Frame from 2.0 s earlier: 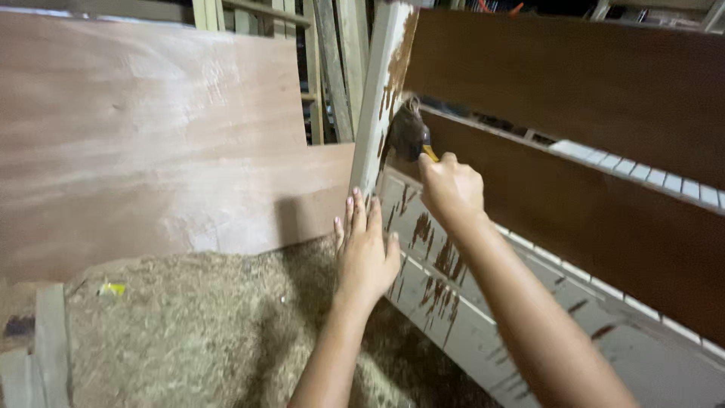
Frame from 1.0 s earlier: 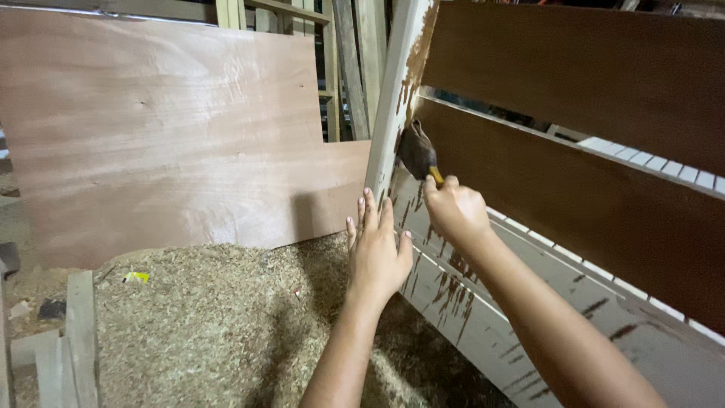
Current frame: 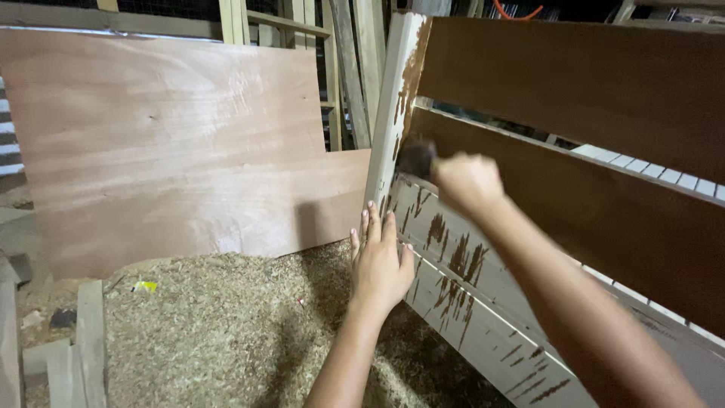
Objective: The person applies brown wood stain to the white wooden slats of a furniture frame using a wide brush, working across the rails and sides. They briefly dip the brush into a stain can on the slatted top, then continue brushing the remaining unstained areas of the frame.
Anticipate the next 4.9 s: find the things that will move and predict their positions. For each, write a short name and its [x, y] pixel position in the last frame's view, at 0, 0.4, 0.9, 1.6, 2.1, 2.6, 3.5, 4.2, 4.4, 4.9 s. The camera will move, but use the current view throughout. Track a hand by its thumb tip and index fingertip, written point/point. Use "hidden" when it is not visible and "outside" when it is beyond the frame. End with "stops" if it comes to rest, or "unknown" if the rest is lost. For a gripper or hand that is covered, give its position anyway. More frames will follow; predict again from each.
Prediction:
wide cloth-wrapped brush with yellow handle: [424, 161] [442, 98] [445, 103] [411, 192] [521, 193] [482, 181] [534, 216] [581, 188] outside outside
left hand: [404, 247]/[384, 213] [406, 247]/[384, 213] [403, 246]/[382, 211] [407, 251]/[386, 216] [415, 247]/[394, 213] [419, 245]/[397, 213] [416, 245]/[396, 212] [454, 270]/[439, 231] [488, 280]/[471, 238] [458, 270]/[442, 230]
right hand: [445, 171]/[446, 170] [462, 139]/[458, 129] [466, 151]/[466, 146] [422, 215]/[423, 204] [551, 222]/[530, 206] [511, 216]/[500, 208] [561, 254]/[545, 236] [635, 245]/[624, 236] outside outside

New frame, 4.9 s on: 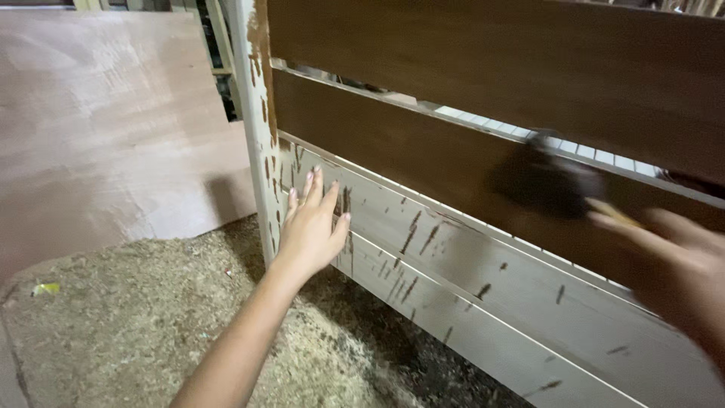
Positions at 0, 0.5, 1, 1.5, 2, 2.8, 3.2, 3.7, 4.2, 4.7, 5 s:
wide cloth-wrapped brush with yellow handle: [574, 194] [298, 108] [364, 155] [666, 301] [606, 258] [288, 113] [366, 121] [578, 203] outside outside [708, 343]
left hand: [345, 214]/[331, 182] [286, 246]/[271, 216] [320, 232]/[305, 200] [390, 232]/[381, 196] [374, 229]/[366, 190] [282, 212]/[265, 179] [327, 221]/[312, 189] [396, 235]/[391, 202] [497, 279]/[499, 246] [519, 310]/[520, 286] [470, 294]/[472, 270]
right hand: [613, 248]/[586, 222] [305, 131]/[309, 134] [382, 184]/[385, 173] [684, 362]/[660, 329] [657, 325]/[626, 295] [292, 133]/[294, 135] [388, 150]/[386, 139] [644, 259]/[613, 233] outside outside [651, 377]/[664, 378]

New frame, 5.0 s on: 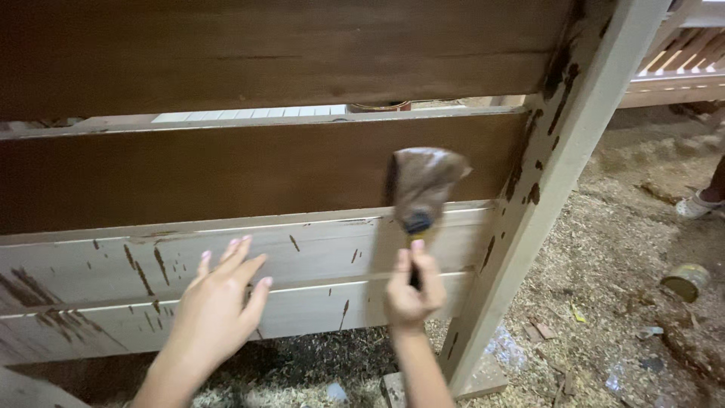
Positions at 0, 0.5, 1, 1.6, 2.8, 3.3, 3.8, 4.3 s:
wide cloth-wrapped brush with yellow handle: [421, 209] [470, 216] [382, 246] [445, 236] [385, 223] [338, 185] [192, 235] [501, 225]
left hand: [265, 282]/[260, 257] [253, 281]/[247, 257] [230, 289]/[222, 262] [262, 274]/[252, 242] [239, 266]/[224, 219] [173, 278]/[151, 238] [142, 286]/[117, 246] [164, 284]/[145, 248]
right hand: [408, 252]/[413, 248] [452, 256]/[457, 252] [410, 281]/[403, 273] [438, 277]/[441, 274] [390, 276]/[389, 272] [331, 235]/[330, 233] [248, 261]/[223, 254] [496, 266]/[515, 266]

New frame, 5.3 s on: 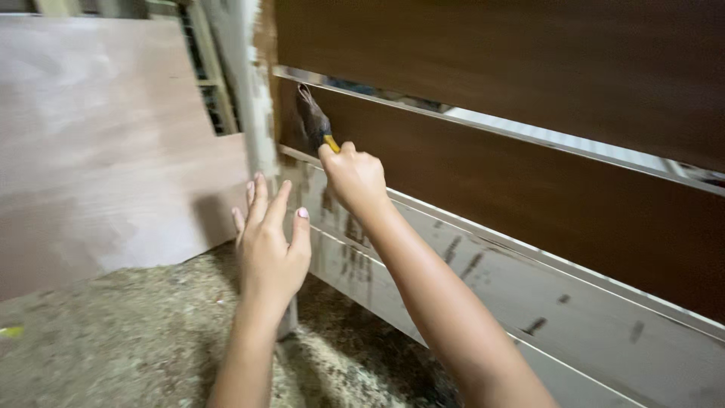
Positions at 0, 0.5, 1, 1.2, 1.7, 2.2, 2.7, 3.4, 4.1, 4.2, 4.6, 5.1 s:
wide cloth-wrapped brush with yellow handle: [318, 127] [391, 158] [631, 252] [515, 190] [503, 166] [663, 265] [326, 134] [427, 160] [410, 141] [460, 160] [410, 148] [358, 182]
left hand: [303, 212]/[289, 183] [341, 220]/[329, 193] [358, 226]/[347, 202] [359, 224]/[349, 198] [370, 225]/[362, 201] [365, 226]/[356, 197] [323, 214]/[302, 178] [317, 218]/[296, 185] [337, 225]/[320, 195] [346, 224]/[328, 193] [313, 209]/[297, 177] [303, 200]/[301, 161]
right hand: [332, 162]/[327, 152] [437, 195]/[413, 175] [668, 305]/[660, 284] [566, 245]/[539, 224] [561, 217]/[539, 197] [703, 331]/[674, 296] [350, 169]/[345, 162] [450, 209]/[441, 186] [438, 175]/[435, 171] [498, 203]/[483, 190] [442, 194]/[426, 178] [396, 224]/[375, 201]

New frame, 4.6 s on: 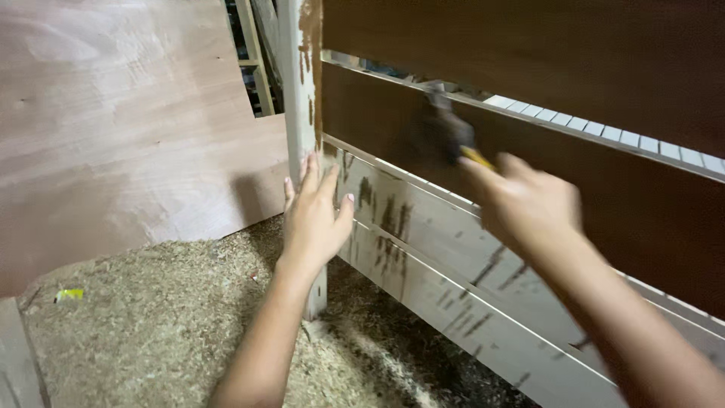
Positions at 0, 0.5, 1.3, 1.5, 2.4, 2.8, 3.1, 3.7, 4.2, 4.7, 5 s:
wide cloth-wrapped brush with yellow handle: [454, 138] [396, 171] outside outside hidden outside outside outside outside [627, 302] [654, 298]
left hand: [350, 197]/[335, 164] [341, 189]/[340, 148] [494, 308]/[502, 246] [574, 339]/[587, 277] outside outside outside outside outside outside outside
right hand: [486, 190]/[469, 171] [434, 217]/[413, 193] outside outside unknown

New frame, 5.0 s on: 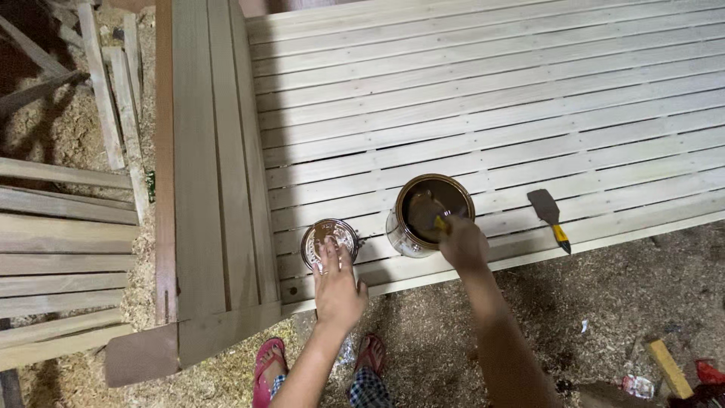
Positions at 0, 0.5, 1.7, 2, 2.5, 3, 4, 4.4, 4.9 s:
wide cloth-wrapped brush with yellow handle: [435, 218] [451, 231] [439, 233] [426, 225] [441, 220] [359, 239] [363, 237] [368, 253] [405, 223]
left hand: [361, 285]/[338, 243] [374, 284]/[355, 242] [375, 288]/[355, 247] [369, 282]/[347, 243] [362, 279]/[342, 242] [339, 302]/[311, 265] [345, 306]/[319, 270] [348, 316]/[331, 276] [347, 295]/[334, 240]
right hand: [442, 235]/[447, 225] [453, 265]/[463, 255] [443, 258]/[449, 252] [437, 240]/[438, 246] [461, 237]/[453, 245] [382, 252]/[379, 257] [373, 240]/[373, 247] [386, 257]/[378, 264] [427, 252]/[411, 250]

